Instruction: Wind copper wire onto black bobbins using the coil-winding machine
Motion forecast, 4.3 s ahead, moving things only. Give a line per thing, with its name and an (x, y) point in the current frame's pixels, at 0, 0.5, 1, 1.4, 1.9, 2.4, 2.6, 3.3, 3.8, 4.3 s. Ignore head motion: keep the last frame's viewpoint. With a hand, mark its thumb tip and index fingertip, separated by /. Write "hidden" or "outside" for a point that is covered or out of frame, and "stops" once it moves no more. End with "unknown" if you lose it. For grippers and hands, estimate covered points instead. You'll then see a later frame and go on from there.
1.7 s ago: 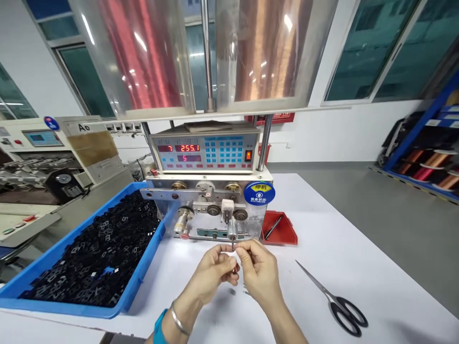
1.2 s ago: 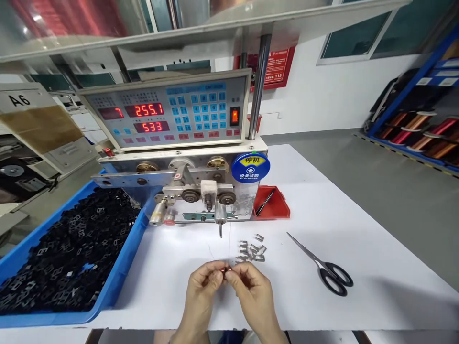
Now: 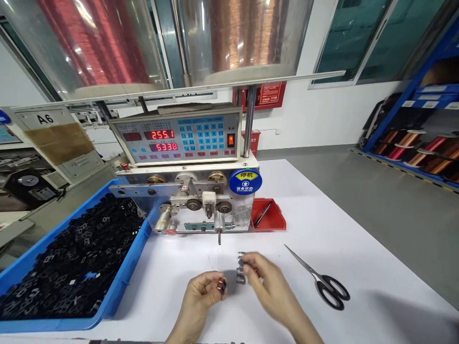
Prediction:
black bobbin with copper winding: (221, 285) (222, 289) (224, 295) (227, 281) (234, 276) (236, 275) (236, 275) (235, 281) (229, 288) (226, 290)
black-handled scissors: (320, 279) (320, 279) (320, 279) (320, 279) (320, 279) (320, 279) (320, 279) (320, 279) (327, 287) hidden
small metal clip: (242, 262) (230, 291) (229, 296) hidden hidden hidden hidden hidden hidden hidden
left hand: (222, 289)/(222, 277) (224, 296)/(223, 281) (230, 303)/(228, 289) (227, 289)/(226, 271) (218, 266)/(220, 263) (240, 271)/(240, 272) (241, 271)/(240, 274) (243, 271)/(237, 283) (238, 271)/(234, 285) (235, 277)/(232, 291)
right hand: (247, 264)/(242, 262) (234, 295)/(227, 292) (225, 302)/(230, 290) (222, 291)/(222, 278) (233, 280)/(235, 280) (234, 279)/(239, 283) (234, 279)/(238, 280) (245, 259)/(242, 251) (338, 293)/(325, 279) unknown

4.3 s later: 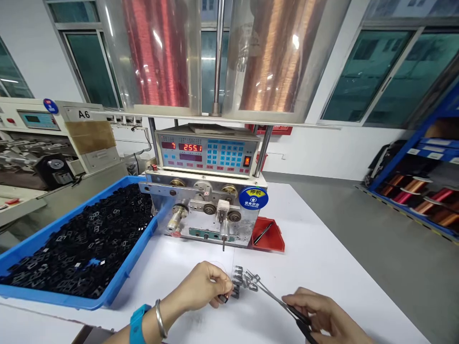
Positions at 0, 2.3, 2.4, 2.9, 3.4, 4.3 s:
black bobbin with copper winding: (223, 297) (180, 273) stops
black bobbin: hidden (171, 276) (191, 292) (213, 296) (213, 302) (224, 254)
left hand: (235, 284)/(230, 298) (166, 272)/(167, 272) (184, 290)/(187, 285) (209, 312)/(210, 288) (210, 308)/(212, 294) (224, 258)/(229, 255)

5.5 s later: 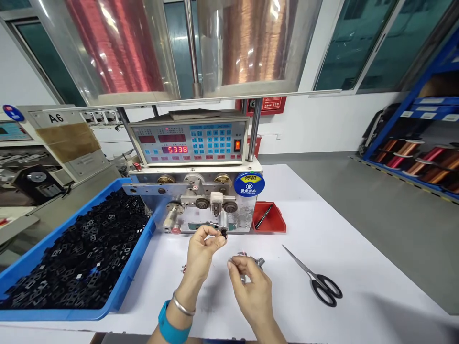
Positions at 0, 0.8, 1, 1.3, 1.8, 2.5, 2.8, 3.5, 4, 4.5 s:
left hand: (225, 237)/(217, 234) (222, 235)/(214, 224) (221, 234)/(213, 224) (222, 234)/(213, 225) (214, 235)/(209, 229) (228, 238)/(223, 237) (225, 232)/(220, 238) (221, 231)/(213, 237) (218, 229)/(211, 237) (218, 224)/(209, 232)
right hand: (233, 264)/(232, 263) (222, 239)/(223, 254) (222, 242)/(224, 251) (224, 244)/(222, 254) (252, 248)/(250, 248) (236, 229)/(239, 244) (223, 237)/(222, 248) (229, 234)/(226, 216) stops

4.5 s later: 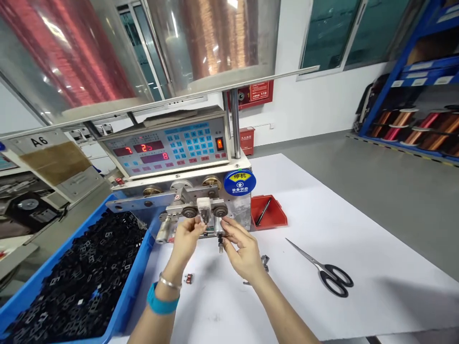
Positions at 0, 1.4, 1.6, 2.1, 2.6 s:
left hand: (211, 233)/(203, 242) (211, 234)/(204, 242) (203, 237)/(200, 246) (201, 230)/(203, 228) (208, 240)/(207, 242)

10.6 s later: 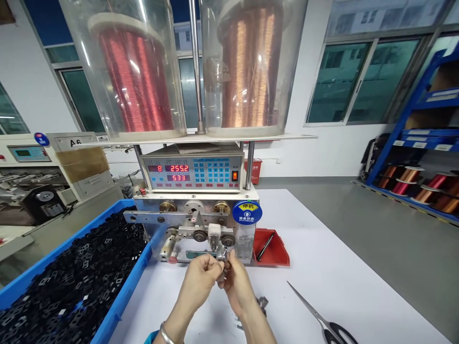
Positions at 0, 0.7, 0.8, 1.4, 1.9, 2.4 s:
small metal clip: hidden hidden hidden (273, 308) (261, 319) hidden
right hand: (230, 250)/(225, 265) (228, 263)/(234, 275) (228, 260)/(233, 271) (273, 307)/(262, 295) (265, 329)/(260, 323) (251, 324)/(240, 304)

